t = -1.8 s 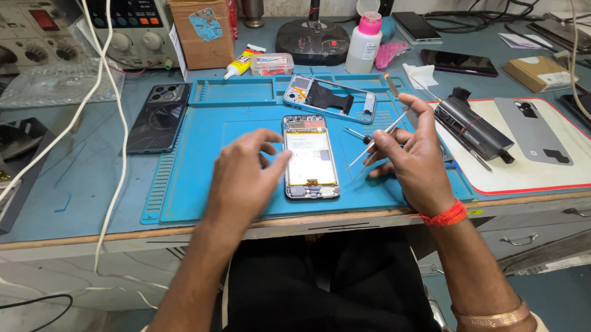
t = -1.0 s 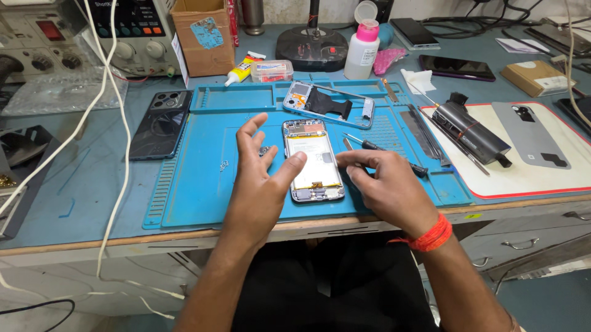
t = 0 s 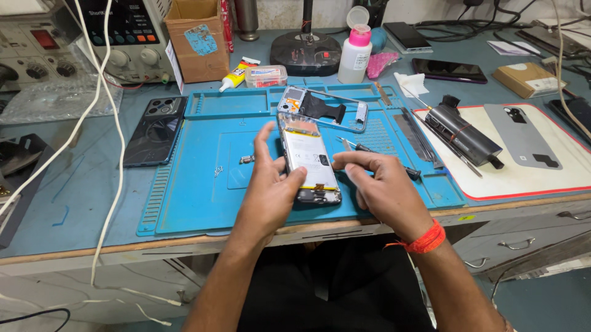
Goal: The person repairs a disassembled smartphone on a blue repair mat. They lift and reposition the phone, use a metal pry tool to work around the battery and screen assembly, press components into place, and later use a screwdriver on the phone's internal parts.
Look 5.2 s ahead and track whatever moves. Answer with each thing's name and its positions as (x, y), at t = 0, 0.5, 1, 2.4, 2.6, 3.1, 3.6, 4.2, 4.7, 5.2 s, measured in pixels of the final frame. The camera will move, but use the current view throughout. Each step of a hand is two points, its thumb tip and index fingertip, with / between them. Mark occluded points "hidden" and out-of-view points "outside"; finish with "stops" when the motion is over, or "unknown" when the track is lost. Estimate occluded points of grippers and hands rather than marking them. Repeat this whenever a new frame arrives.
opened smartphone with exposed battery: (308, 159) (304, 133) stops
metal tweezers: (352, 157) (383, 144) (409, 169) (389, 178) (390, 178) (385, 175) stops
left hand: (306, 168)/(272, 123) (298, 161)/(268, 117) (297, 161)/(283, 124) stops
right hand: (349, 170)/(336, 167) (376, 141)/(367, 142) (369, 177)/(369, 169) (344, 186)/(344, 177) (346, 185)/(345, 177) stops

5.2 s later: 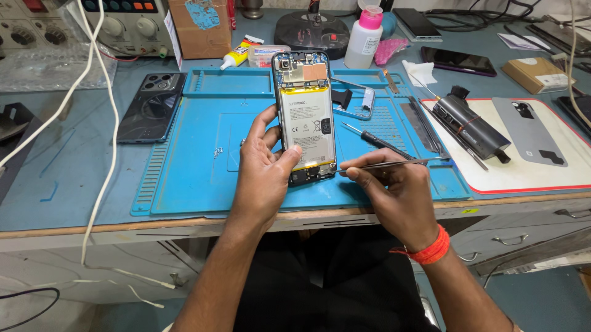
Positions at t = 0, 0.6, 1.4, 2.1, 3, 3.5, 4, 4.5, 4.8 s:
opened smartphone with exposed battery: (305, 118) (305, 119) (315, 152) (315, 150) (292, 149) stops
metal tweezers: (390, 163) (388, 165) (430, 156) (414, 142) (361, 108) (340, 130) (331, 142) stops
small charging circuit board: (243, 141) (243, 141) (243, 141) (243, 141) (255, 145) (273, 137) (302, 155) (309, 174) (311, 180)
left hand: (302, 146)/(287, 105) (301, 147)/(287, 106) (300, 164)/(285, 128) (308, 171)/(279, 125) (246, 148)/(245, 143) (263, 145)/(269, 139) (289, 157)/(297, 157) (295, 176)/(302, 169) (298, 181)/(303, 175)
right hand: (351, 170)/(349, 164) (349, 172)/(347, 167) (386, 150)/(390, 143) (376, 146)/(377, 139) (341, 125)/(333, 122) (345, 141)/(347, 133) (346, 149)/(344, 136) stops

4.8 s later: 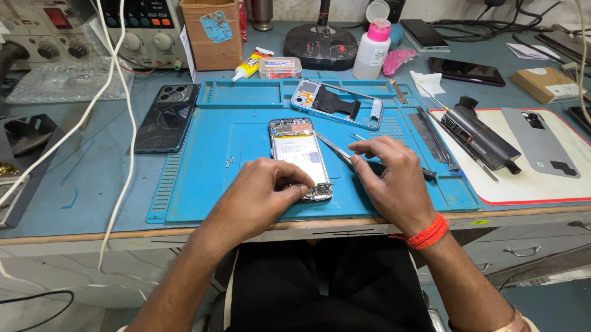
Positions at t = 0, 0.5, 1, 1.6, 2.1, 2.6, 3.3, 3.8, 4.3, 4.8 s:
small charging circuit board: (319, 189) (318, 190) (335, 161) (344, 155) (348, 153) (327, 182) (310, 194) stops
left hand: (306, 190)/(312, 183) (305, 191)/(310, 186) (323, 187)/(323, 158) (315, 190)/(319, 182) (322, 179)/(319, 175) (323, 181)/(327, 173) (323, 181)/(326, 173) (307, 181)/(307, 169) (301, 206)/(304, 197) (303, 203)/(305, 197)
right hand: (354, 158)/(352, 147) (353, 159)/(352, 147) (348, 160)/(344, 152) (356, 153)/(354, 149) (361, 153)/(357, 146) (341, 183)/(337, 174) (326, 193)/(322, 184) (325, 193)/(322, 185) (324, 193)/(322, 186) (342, 199)/(324, 192)

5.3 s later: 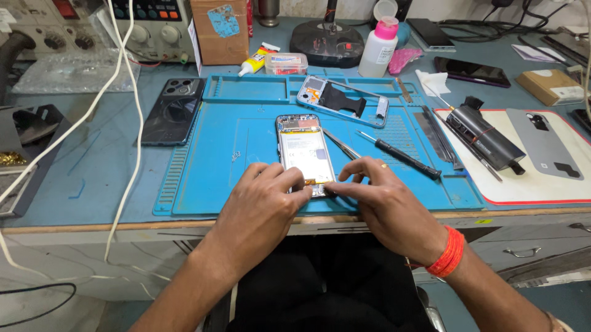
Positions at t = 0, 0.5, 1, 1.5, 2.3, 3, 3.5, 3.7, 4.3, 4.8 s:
opened smartphone with exposed battery: (305, 156) (304, 156) (304, 156) (304, 155) (304, 155) (305, 156) (310, 153) (316, 149) (320, 166) (317, 167)
small charging circuit board: (318, 191) (323, 190) (322, 190) (321, 190) (315, 190) (321, 190) (325, 177) (331, 153) (337, 183) (336, 190)
left hand: (296, 202)/(308, 193) (296, 204)/(318, 193) (296, 199)/(318, 192) (296, 204)/(309, 191) (298, 205)/(308, 192) (313, 228)/(308, 179) (296, 186)/(291, 162) (298, 168)/(293, 146) (303, 198)/(304, 181) (300, 203)/(302, 190)
right hand: (366, 203)/(327, 186) (364, 204)/(335, 188) (352, 200)/(328, 189) (363, 197)/(344, 188) (346, 198)/(322, 188) (341, 203)/(336, 155) (337, 184)/(338, 159) (342, 163)/(352, 132) (355, 186)/(356, 162) (352, 195)/(353, 170)

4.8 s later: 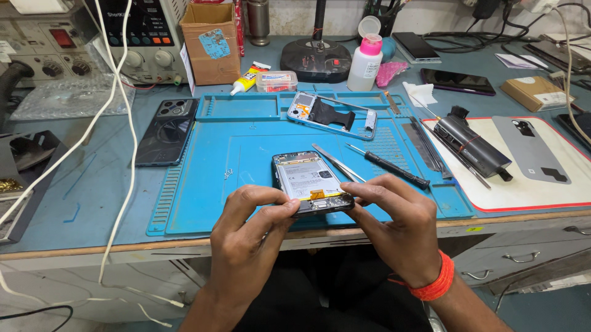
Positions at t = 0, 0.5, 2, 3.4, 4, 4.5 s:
opened smartphone with exposed battery: (309, 181) (297, 169) (301, 166) (303, 171) stops
small charging circuit board: (329, 203) (309, 203) (316, 203) (319, 207) (311, 209) (312, 210)
left hand: (294, 217)/(295, 205) (274, 210)/(278, 187) (310, 214)/(313, 199) (309, 210)/(294, 192) (304, 201)/(299, 184) (307, 204)/(302, 180)
right hand: (346, 207)/(344, 182) (335, 211)/(329, 192) (344, 210)/(317, 199) (329, 216)/(321, 200) (334, 222)/(311, 203) (335, 220)/(311, 202)

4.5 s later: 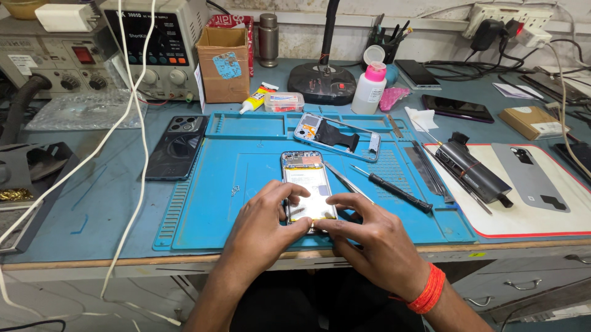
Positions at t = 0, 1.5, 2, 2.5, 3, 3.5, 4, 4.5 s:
small charging circuit board: (314, 229) (327, 223) (323, 223) (314, 226) stops
left hand: (310, 222)/(305, 198) (305, 218)/(307, 190) (302, 216)/(304, 190) (311, 219)/(308, 191) stops

